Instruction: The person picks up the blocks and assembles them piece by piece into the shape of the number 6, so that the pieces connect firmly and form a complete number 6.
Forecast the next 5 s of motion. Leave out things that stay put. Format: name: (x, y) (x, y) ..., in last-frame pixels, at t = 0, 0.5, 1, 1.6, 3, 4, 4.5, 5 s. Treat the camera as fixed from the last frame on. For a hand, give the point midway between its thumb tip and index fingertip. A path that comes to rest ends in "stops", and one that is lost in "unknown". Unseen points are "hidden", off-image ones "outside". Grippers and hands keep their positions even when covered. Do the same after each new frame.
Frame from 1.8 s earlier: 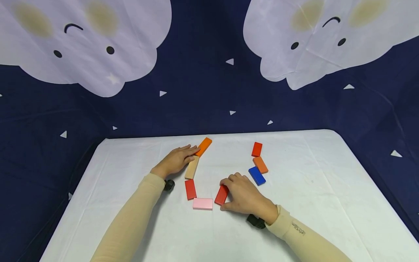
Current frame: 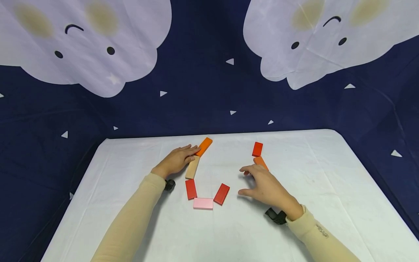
blue rectangular block: (258, 175) (258, 175) (257, 175) (256, 176) (251, 175) (240, 172) (235, 172) (230, 172)
right hand: (240, 183) (250, 177) (256, 175) (254, 177) (250, 176) (239, 173) (233, 174) (229, 174)

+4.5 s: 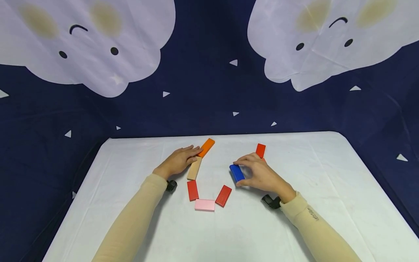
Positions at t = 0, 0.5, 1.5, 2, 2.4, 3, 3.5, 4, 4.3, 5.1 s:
blue rectangular block: (237, 173) (233, 174) (229, 176) stops
right hand: (236, 175) (231, 175) (228, 178) (227, 179) (228, 179) (231, 179) (231, 179) (234, 177) (242, 173) (259, 167)

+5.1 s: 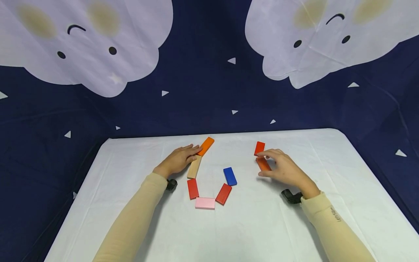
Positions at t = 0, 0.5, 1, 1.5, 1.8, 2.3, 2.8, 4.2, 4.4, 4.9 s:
dull orange rectangular block: (263, 164) (263, 164) (263, 165) (263, 164) (263, 165) (263, 165) (259, 163) (229, 159) (225, 159) (220, 159)
right hand: (258, 165) (263, 165) (263, 166) (263, 165) (263, 165) (262, 166) (258, 165) (228, 160) (223, 160) (219, 160)

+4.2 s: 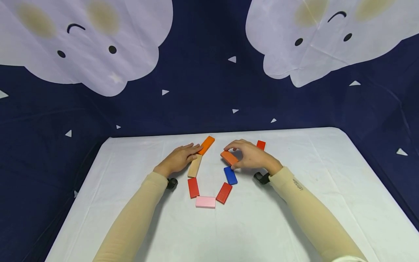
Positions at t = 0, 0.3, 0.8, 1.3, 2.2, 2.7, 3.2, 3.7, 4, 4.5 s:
dull orange rectangular block: (230, 158) (225, 158) (221, 159) (220, 160) (220, 162) stops
right hand: (228, 159) (224, 159) (219, 159) (219, 158) (224, 160) (224, 160) (224, 161) (226, 160) (230, 170) (232, 176)

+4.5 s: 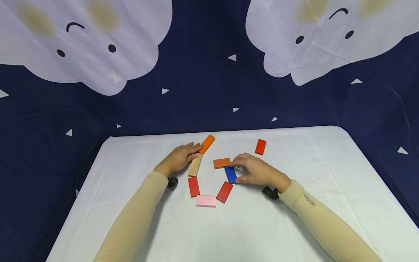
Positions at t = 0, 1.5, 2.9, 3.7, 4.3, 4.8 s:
dull orange rectangular block: (222, 163) (222, 163) (230, 162) stops
right hand: (233, 175) (227, 163) (234, 163) (236, 167) (236, 177) (236, 177)

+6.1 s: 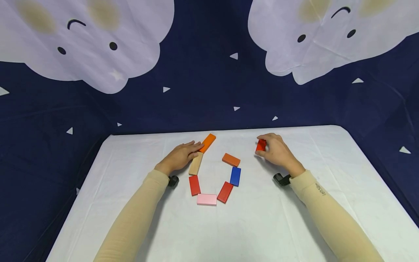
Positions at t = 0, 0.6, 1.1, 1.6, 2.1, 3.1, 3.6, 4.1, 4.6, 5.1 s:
red rectangular block: (261, 146) (261, 146) (259, 145) (248, 146) (236, 152) (212, 164) (205, 170) stops
right hand: (258, 146) (261, 146) (258, 146) (247, 147) (235, 153) (212, 166) (207, 173) (204, 173) (219, 155) (230, 155)

